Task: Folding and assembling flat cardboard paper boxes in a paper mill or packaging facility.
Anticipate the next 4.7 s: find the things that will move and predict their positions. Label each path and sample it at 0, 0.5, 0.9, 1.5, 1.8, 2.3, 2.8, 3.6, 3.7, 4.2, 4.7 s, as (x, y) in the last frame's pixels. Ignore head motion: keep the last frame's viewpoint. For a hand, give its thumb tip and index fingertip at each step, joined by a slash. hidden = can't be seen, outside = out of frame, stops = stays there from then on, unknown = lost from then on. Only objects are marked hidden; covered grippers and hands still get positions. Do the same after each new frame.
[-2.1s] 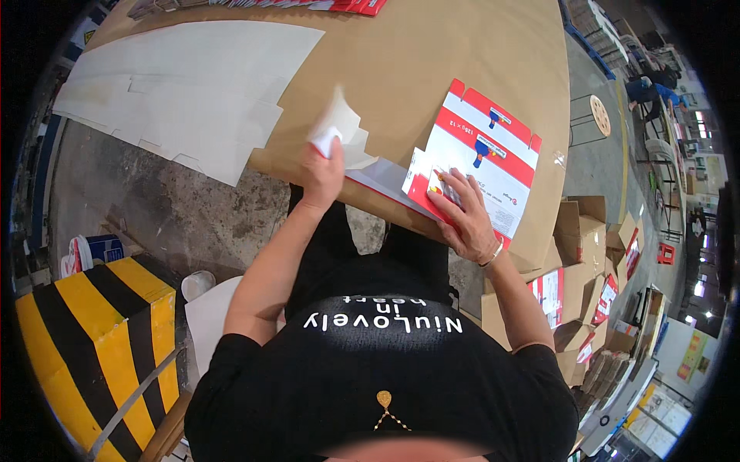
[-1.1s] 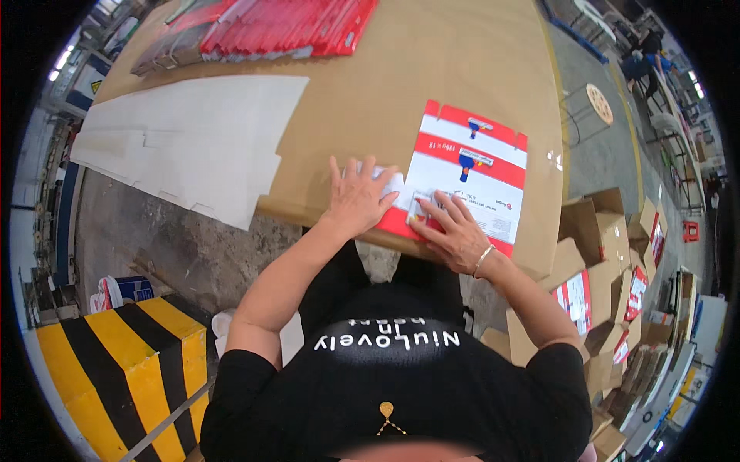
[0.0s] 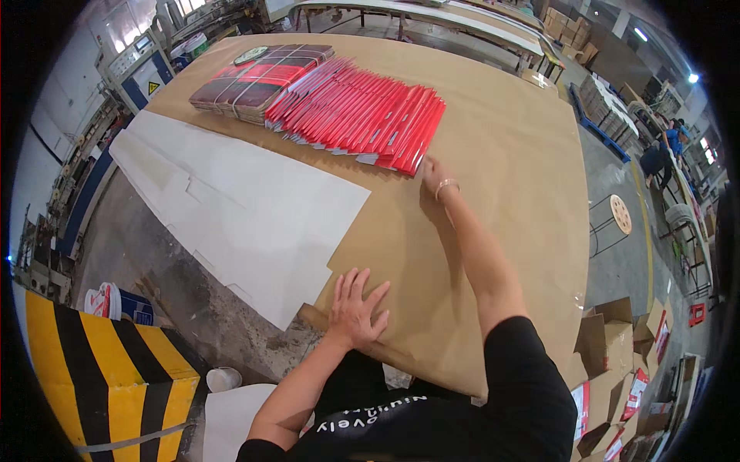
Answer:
red and white carton blank: (272, 219) (296, 229) (458, 341) (482, 335) (479, 335) (507, 365) (467, 299) (480, 316) (482, 314) (480, 314) (485, 318)
left hand: (385, 313)/(385, 283) (375, 313)/(364, 280) (398, 382)/(428, 350) (432, 366)/(456, 355) (427, 342)/(447, 313) (449, 400)/(486, 376) (374, 351)/(386, 308) (389, 351)/(394, 332) (366, 350)/(383, 332) (363, 293)/(355, 274) (409, 347)/(425, 319)
right hand: (423, 164)/(423, 158) (487, 359)/(488, 347) (487, 407)/(484, 389) (472, 372)/(478, 360) (462, 378)/(464, 372) (492, 390)/(489, 387) (438, 361)/(444, 330) (455, 368)/(461, 343) (452, 369)/(460, 342) (450, 371)/(448, 345) (443, 377)/(429, 360)

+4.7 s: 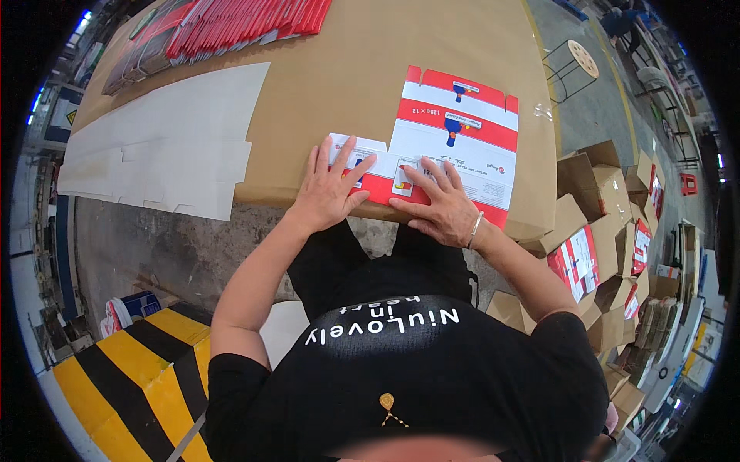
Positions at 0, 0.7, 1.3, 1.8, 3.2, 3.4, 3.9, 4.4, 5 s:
red and white carton blank: (445, 150) (447, 153) (432, 70) outside hidden hidden hidden hidden hidden
red and white carton blank: (179, 139) (179, 139) (179, 139) (179, 139) (417, 167) (422, 165) (434, 163) (469, 196) (412, 140)
left hand: (368, 196)/(372, 160) (384, 169)/(380, 136) (315, 149)/(305, 123) (319, 155)/(308, 127) (384, 199)/(372, 194) (395, 185)/(385, 175) (365, 196)/(378, 163) (421, 226)/(447, 206) (332, 215)/(324, 166)
right hand: (417, 221)/(390, 201) (415, 214)/(393, 190) (504, 78)/(495, 52) (342, 6)/(351, 4) (487, 196)/(502, 179) (482, 186)/(491, 163) (434, 214)/(427, 198) (455, 225)/(441, 236) (412, 200)/(409, 167)

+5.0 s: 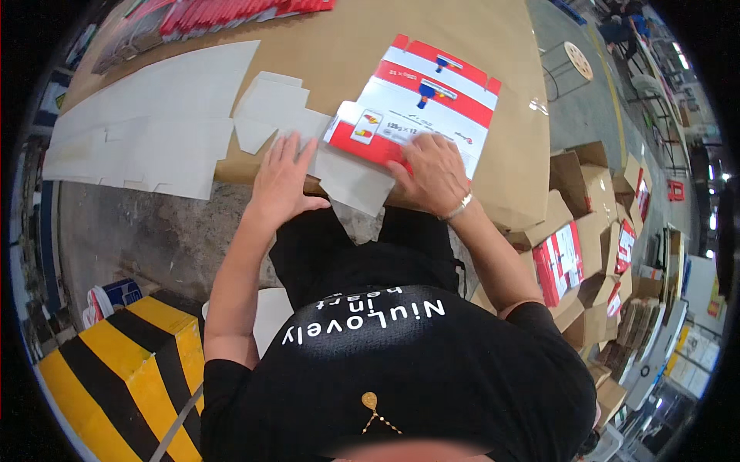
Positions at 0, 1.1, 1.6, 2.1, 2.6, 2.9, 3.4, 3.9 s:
red and white carton blank: (407, 121) (431, 129) stops
left hand: (320, 195)/(314, 144) (288, 183)/(302, 163) (273, 149)/(268, 120) (336, 163)/(356, 128) (345, 167)/(354, 128) (350, 170)/(356, 135) (353, 169)/(359, 136) (356, 171)/(359, 133)
right hand: (402, 183)/(401, 149) (419, 193)/(410, 159) (425, 195)/(409, 164) (424, 191)/(395, 174) (425, 197)/(393, 180) stops

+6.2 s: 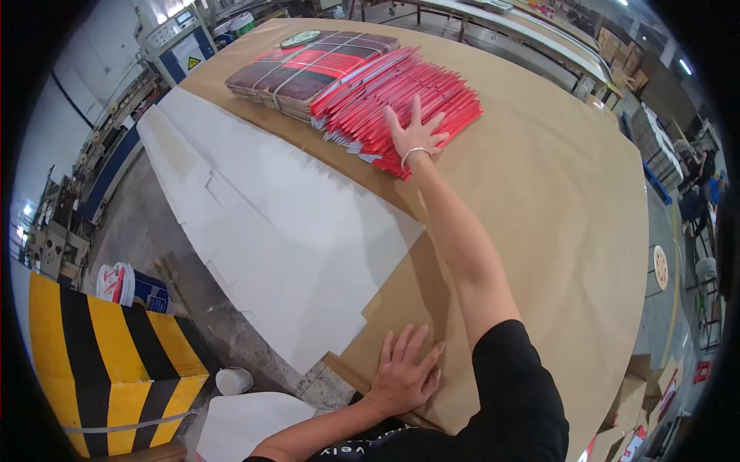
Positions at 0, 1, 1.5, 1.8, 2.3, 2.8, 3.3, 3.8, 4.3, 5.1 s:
red and white carton blank: (306, 248) (299, 254) (462, 378) (525, 416) (538, 410) (536, 409) (545, 437) (523, 394) (527, 401) (530, 393)
left hand: (436, 372)/(442, 344) (394, 330)/(375, 295) (458, 419)/(470, 373) (456, 451)/(495, 411) (480, 418)/(492, 407) (462, 393)/(491, 377) (481, 445)/(515, 443) (434, 456)/(460, 425) (417, 411)/(443, 399) (441, 389)/(442, 372)
right hand: (385, 108)/(423, 97) (492, 446)/(506, 420) (483, 460)/(499, 440) (511, 459)/(516, 449) (533, 435)/(558, 422) (485, 444)/(491, 435) (503, 448)/(487, 447) (491, 432)/(501, 411) (474, 432)/(489, 410) (486, 436)/(485, 419)

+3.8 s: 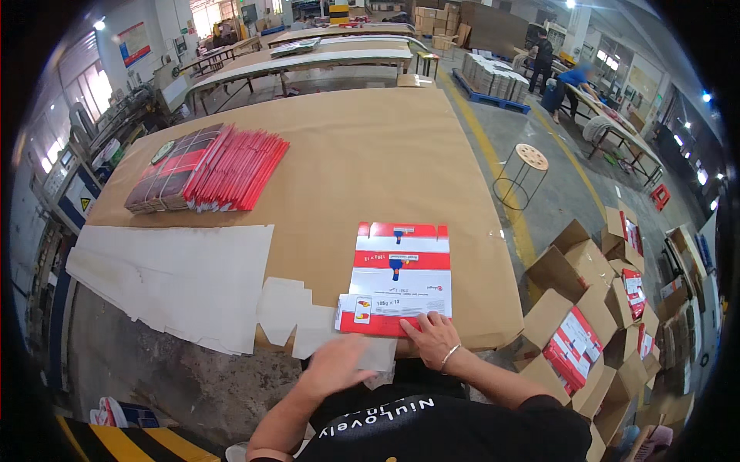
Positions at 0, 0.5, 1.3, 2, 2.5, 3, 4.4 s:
red and white carton blank: (391, 286) (404, 292) (409, 289) (410, 298) (409, 296) (412, 294) (269, 187)
left hand: (374, 378)/(372, 342) (332, 348)/(345, 330) (347, 329)/(342, 320) (300, 318)/(271, 298) (353, 339)/(361, 313) (358, 334)/(362, 308) (312, 322)/(305, 304)
right hand: (412, 338)/(401, 316) (396, 345)/(386, 319) (410, 344)/(394, 330) (409, 346)/(392, 320) (410, 346)/(384, 332) (404, 346)/(383, 334) (271, 190)/(279, 178)

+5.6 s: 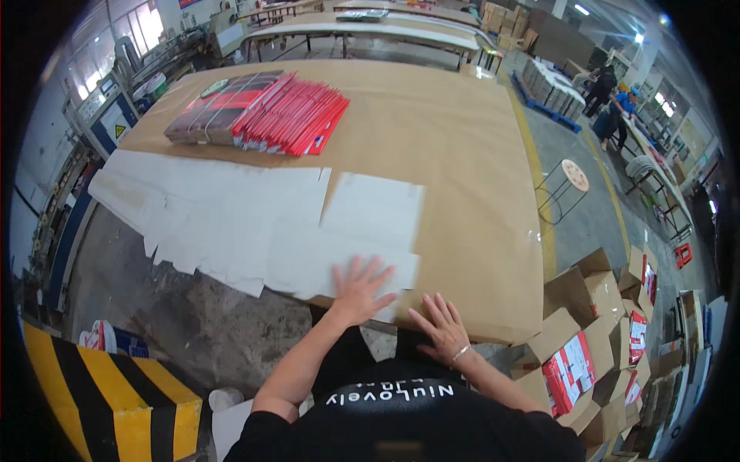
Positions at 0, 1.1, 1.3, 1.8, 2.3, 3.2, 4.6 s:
red and white carton blank: (347, 243) (475, 288) (482, 283) (479, 290) (497, 300) (443, 268) (448, 275)
left hand: (396, 300)/(390, 267) (446, 318)/(441, 309) (454, 326)/(460, 309) (432, 331)/(458, 306) (454, 344)/(479, 316) (393, 311)/(391, 306) (338, 295)/(345, 290)
right hand: (422, 347)/(412, 312) (514, 328)/(536, 310) (499, 315)/(507, 295) (464, 333)/(462, 326) (479, 333)/(479, 330) (458, 315)/(451, 291) (449, 322)/(453, 291)

